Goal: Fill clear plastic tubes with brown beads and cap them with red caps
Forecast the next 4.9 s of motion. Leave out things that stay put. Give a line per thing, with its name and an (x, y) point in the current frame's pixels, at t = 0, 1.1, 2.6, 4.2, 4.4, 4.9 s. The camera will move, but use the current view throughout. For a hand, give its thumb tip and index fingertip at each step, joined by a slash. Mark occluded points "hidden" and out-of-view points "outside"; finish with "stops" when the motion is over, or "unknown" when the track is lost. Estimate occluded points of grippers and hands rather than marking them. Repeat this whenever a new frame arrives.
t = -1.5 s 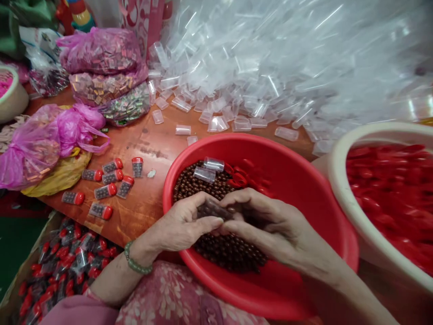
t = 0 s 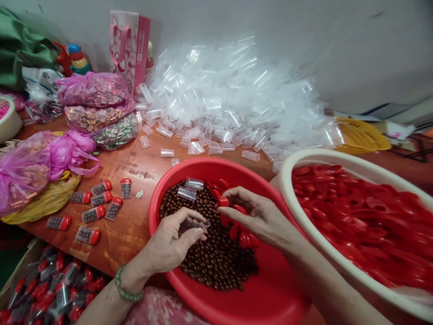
clear plastic tube: (194, 226) (196, 229) (193, 225) (179, 259) (103, 215) (87, 207)
red plastic cap: (224, 205) (201, 220) (200, 218) (178, 241) (112, 208) (94, 199)
left hand: (206, 231)/(207, 226) (203, 234)/(207, 232) (201, 218)/(206, 220) (156, 228)/(174, 232) (97, 202)/(116, 205) (160, 211)/(168, 202)
right hand: (217, 207)/(217, 203) (208, 228)/(199, 219) (214, 225)/(212, 206) (185, 251)/(172, 230) (188, 211)/(182, 198) (188, 203)/(181, 190)

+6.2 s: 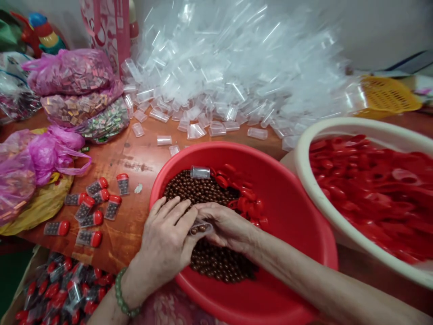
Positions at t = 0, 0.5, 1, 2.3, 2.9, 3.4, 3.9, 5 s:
clear plastic tube: (200, 228) (201, 228) (203, 222) (196, 233) (198, 239) (194, 232) (188, 224) (178, 217)
red plastic cap: hidden hidden (240, 209) (228, 210) (213, 218) (212, 194) (220, 208) (203, 210)
left hand: (201, 233)/(201, 211) (209, 235)/(214, 223) (207, 229)/(214, 221) (219, 253)/(217, 241) (226, 262)/(219, 247) (221, 247)/(211, 235) (204, 222)/(204, 218) (203, 216)/(199, 217)
right hand: (192, 216)/(195, 221) (211, 226)/(213, 232) (239, 207)/(235, 211) (227, 217)/(217, 205) (205, 229)/(200, 231) (200, 206)/(197, 198) (219, 219)/(203, 198) (216, 223)/(204, 208)

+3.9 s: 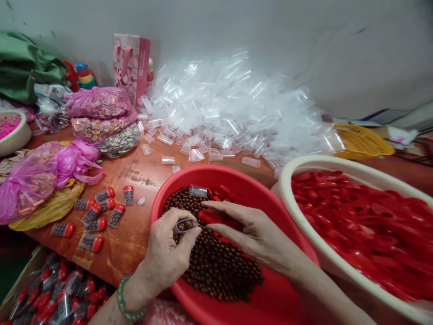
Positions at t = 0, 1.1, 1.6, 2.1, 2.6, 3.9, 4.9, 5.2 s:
clear plastic tube: (184, 226) (174, 219) (182, 226) (176, 219) (180, 223) (196, 219) (202, 223) (206, 229)
red plastic cap: (211, 216) (195, 216) (194, 213) (196, 207) (202, 213) (210, 193) (209, 209) (222, 221)
left hand: (197, 225)/(198, 223) (197, 221)/(194, 223) (203, 227)/(197, 236) (202, 228)/(198, 222) (203, 232)/(203, 227) (218, 230)/(219, 227) (223, 229)/(216, 229) (224, 237)/(218, 241)
right hand: (210, 225)/(198, 207) (208, 229)/(199, 216) (197, 220)/(197, 211) (202, 213)/(200, 204) (210, 218)/(200, 211) (214, 200)/(214, 186) (219, 219)/(208, 210) (244, 226)/(213, 222)

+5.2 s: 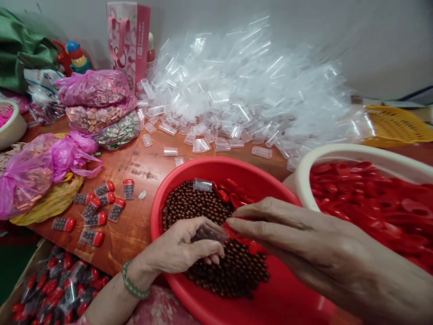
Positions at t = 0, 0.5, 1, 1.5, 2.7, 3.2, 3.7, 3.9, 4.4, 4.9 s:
clear plastic tube: (211, 234) (205, 230) (203, 231) (198, 230) (174, 276) (98, 205) (89, 213) stops
red plastic cap: (231, 229) (216, 218) (208, 222) (203, 219) (174, 258) (103, 199) (95, 210) stops
clear plastic tube: (203, 185) (203, 185) (203, 185) (203, 185) (203, 185) (200, 185) (196, 191) (186, 206) (194, 221) (206, 235)
left hand: (231, 244)/(223, 243) (227, 242)/(230, 233) (222, 249)/(236, 237) (217, 239)/(213, 243) unknown
right hand: (257, 232)/(219, 227) (225, 222)/(219, 213) (218, 228)/(209, 223) (207, 231)/(202, 220) (192, 272)/(174, 252) (205, 190)/(198, 181) (202, 196)/(196, 198) (193, 216)/(182, 214) (191, 238)/(181, 217) (211, 245)/(207, 248)

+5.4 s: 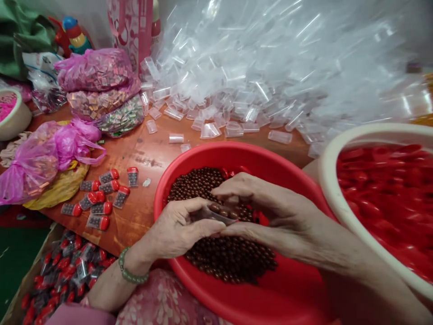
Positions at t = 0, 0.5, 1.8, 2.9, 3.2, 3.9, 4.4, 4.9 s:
clear plastic tube: (213, 215) (203, 209) (199, 212) (190, 216) (190, 220) (192, 219) (185, 220) (182, 216)
red plastic cap: hidden hidden (238, 205) (192, 203) (198, 211) (198, 205) (189, 203) (183, 198)
left hand: (227, 224)/(230, 219) (222, 220)/(220, 218) (217, 225)/(214, 215) (203, 205)/(205, 218) (201, 200)/(199, 219) (179, 190)/(217, 208) (175, 190)/(212, 200) (173, 185)/(191, 209)
right hand: (223, 224)/(212, 204) (210, 217)/(220, 217) (237, 215)/(227, 198) (203, 226)/(190, 208) (225, 222)/(221, 209) (185, 219)/(189, 193) (183, 222)/(179, 195) (178, 212)/(183, 206)

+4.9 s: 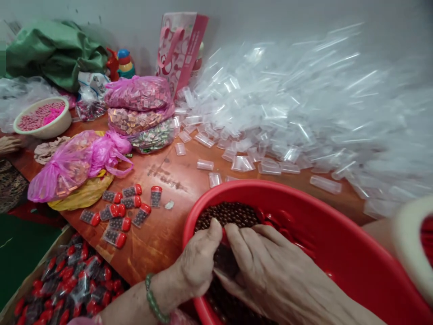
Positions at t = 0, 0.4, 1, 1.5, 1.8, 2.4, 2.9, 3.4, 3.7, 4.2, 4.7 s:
clear plastic tube: (225, 259) (222, 258) (226, 261) (249, 279) outside (161, 244) (122, 219) stops
red plastic cap: (225, 237) (222, 237) (228, 237) (246, 253) (286, 310) (170, 237) (132, 214) stops
clear plastic tube: (205, 164) (205, 164) (205, 164) (205, 164) (205, 164) (205, 164) (206, 162) (197, 182) (244, 243) (269, 271) (255, 266)
handful of brown beads: hidden hidden hidden hidden hidden hidden hidden (247, 256) (288, 255) (306, 253) (331, 250)
left hand: (221, 221)/(236, 253) (228, 226)/(241, 245) (219, 216)/(257, 257) (237, 228)/(256, 261) outside/(295, 321) (172, 193)/(167, 182) (208, 170)/(211, 166) (204, 188)/(205, 176) (257, 254)/(260, 244) (321, 306)/(292, 280) (290, 297)/(267, 279)
right hand: (224, 254)/(226, 247) (218, 258)/(225, 250) (220, 275)/(223, 233) (240, 284)/(238, 236) unknown

